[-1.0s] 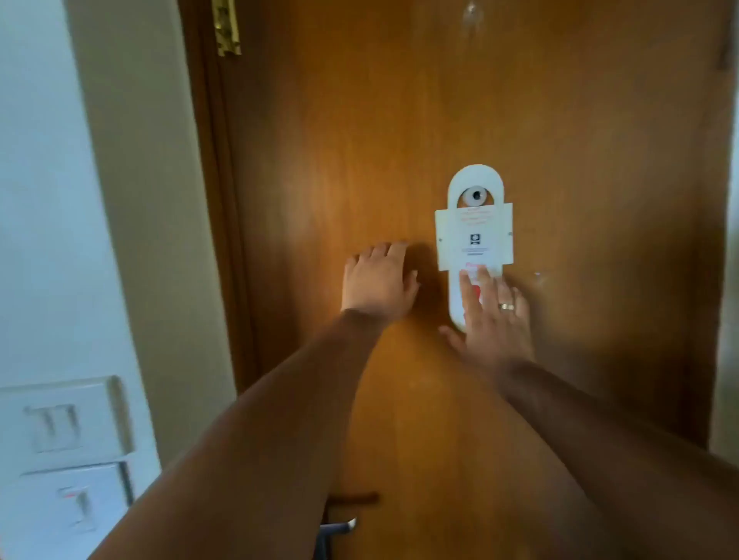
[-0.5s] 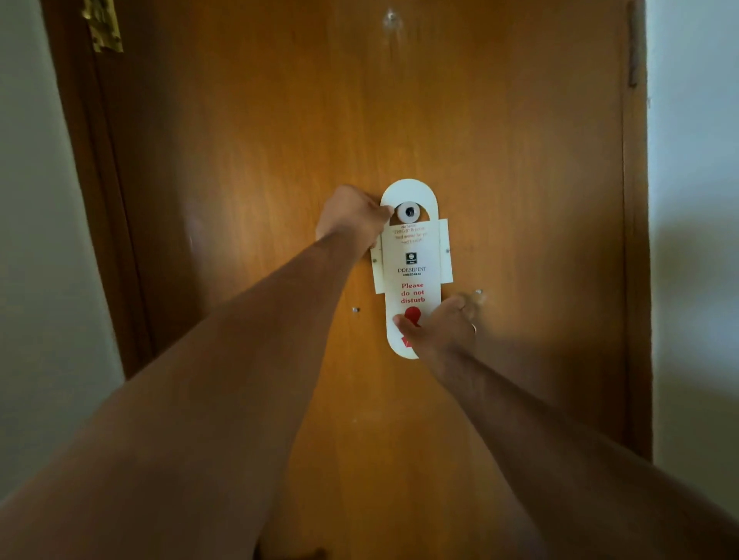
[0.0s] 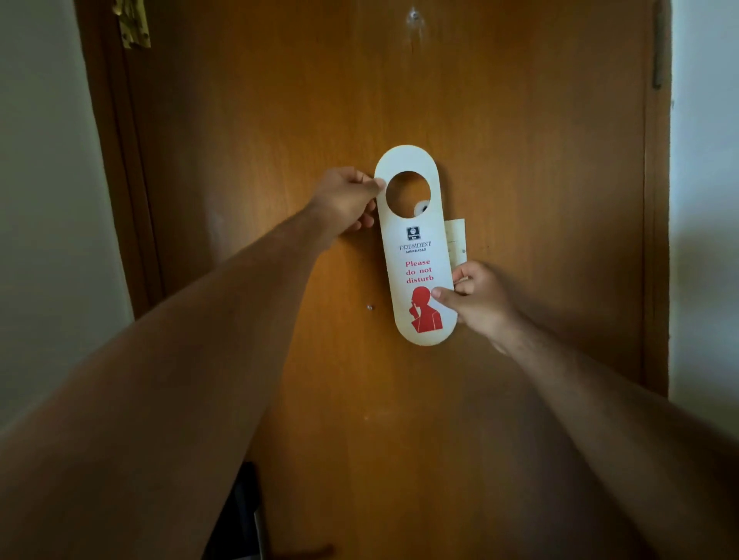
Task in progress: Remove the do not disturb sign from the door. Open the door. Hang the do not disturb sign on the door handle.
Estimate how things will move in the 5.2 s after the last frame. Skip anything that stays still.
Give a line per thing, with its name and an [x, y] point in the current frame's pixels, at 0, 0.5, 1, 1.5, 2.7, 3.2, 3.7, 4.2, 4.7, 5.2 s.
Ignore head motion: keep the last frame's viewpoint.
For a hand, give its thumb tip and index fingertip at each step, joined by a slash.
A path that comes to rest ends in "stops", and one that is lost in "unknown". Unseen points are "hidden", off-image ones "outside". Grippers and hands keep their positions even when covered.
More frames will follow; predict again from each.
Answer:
white do not disturb sign: [416, 245] [359, 370] [314, 459] [311, 476] outside hidden hidden hidden hidden hidden
brown wooden door: [416, 393] [416, 393] [416, 393] [399, 396] outside hidden outside outside outside outside
left hand: [378, 180]/[375, 191] [314, 307]/[319, 319] outside outside outside unknown
right hand: [433, 289]/[446, 287] [382, 382]/[378, 379] [340, 476]/[342, 465] [334, 500]/[343, 487] unknown

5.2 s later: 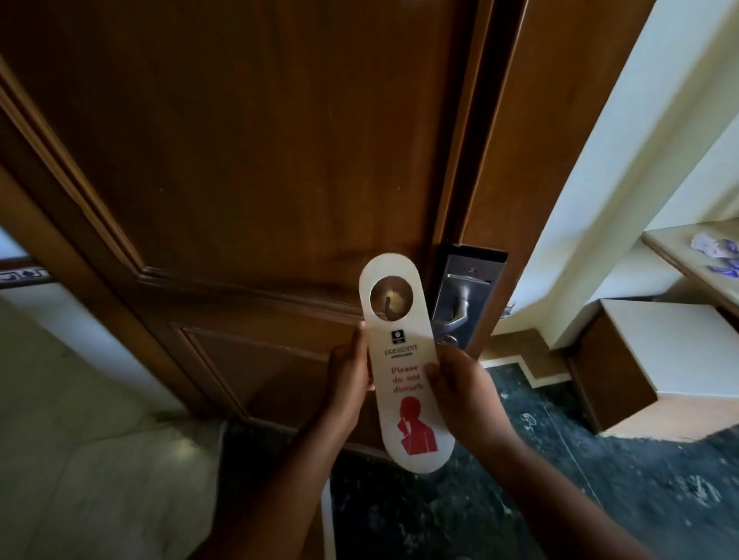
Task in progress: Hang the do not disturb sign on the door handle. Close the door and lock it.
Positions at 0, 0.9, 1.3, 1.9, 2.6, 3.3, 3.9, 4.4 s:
white do not disturb sign: [403, 360] [454, 353] [447, 346] [453, 340] [453, 340] [453, 340] [453, 340] hidden
brown wooden door: [306, 196] [306, 196] [306, 196] [306, 196] [289, 187] [279, 219] [99, 374] outside
left hand: [364, 325]/[382, 358] [417, 329]/[413, 360] [421, 352]/[412, 348] [397, 359]/[379, 335] [468, 319]/[434, 329] [440, 401]/[408, 422] outside unknown
right hand: [427, 366]/[419, 362] [474, 366]/[470, 362] [461, 359]/[457, 363] [476, 373]/[478, 364] [459, 175]/[426, 99] [444, 278]/[391, 185] unknown

